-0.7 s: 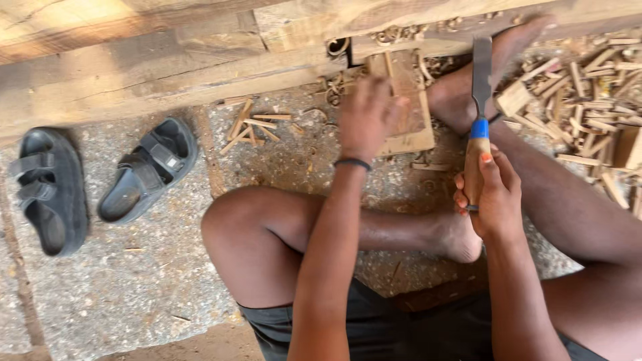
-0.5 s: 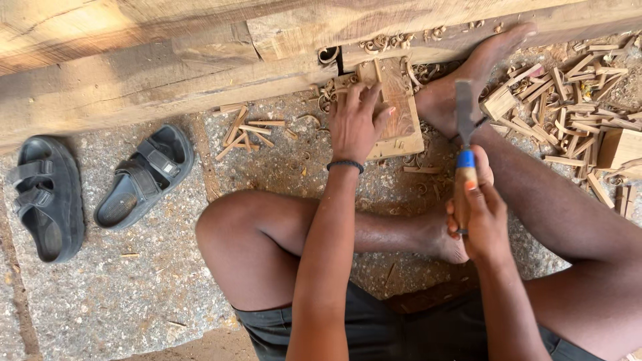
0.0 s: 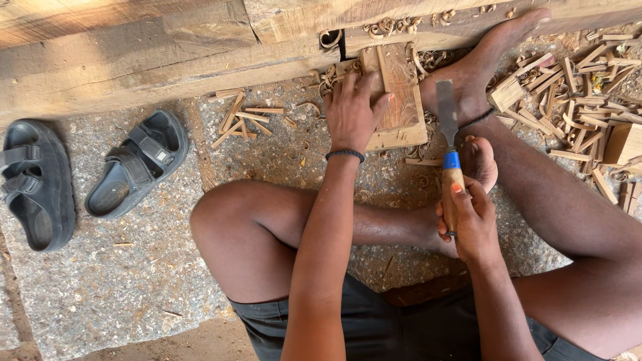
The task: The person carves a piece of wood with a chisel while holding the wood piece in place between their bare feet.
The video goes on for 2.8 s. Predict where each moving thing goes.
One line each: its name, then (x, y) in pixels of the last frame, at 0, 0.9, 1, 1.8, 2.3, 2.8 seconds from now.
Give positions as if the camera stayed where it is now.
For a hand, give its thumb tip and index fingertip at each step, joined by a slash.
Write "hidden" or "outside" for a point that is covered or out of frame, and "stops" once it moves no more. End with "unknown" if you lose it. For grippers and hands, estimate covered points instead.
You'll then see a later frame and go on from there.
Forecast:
chisel with wooden handle and blue band: (451, 159) (424, 164) (424, 162) (410, 157) (401, 134) (398, 126)
left hand: (388, 98)/(370, 75) (473, 134)/(462, 112) (472, 133)/(460, 110) (456, 118)/(435, 116) (453, 99)/(428, 99) (451, 90)/(422, 90)
right hand: (458, 185)/(449, 178) (438, 187)/(431, 163) (438, 186)/(431, 162) (419, 179)/(417, 156) (410, 157)/(410, 136) (407, 144)/(407, 121)

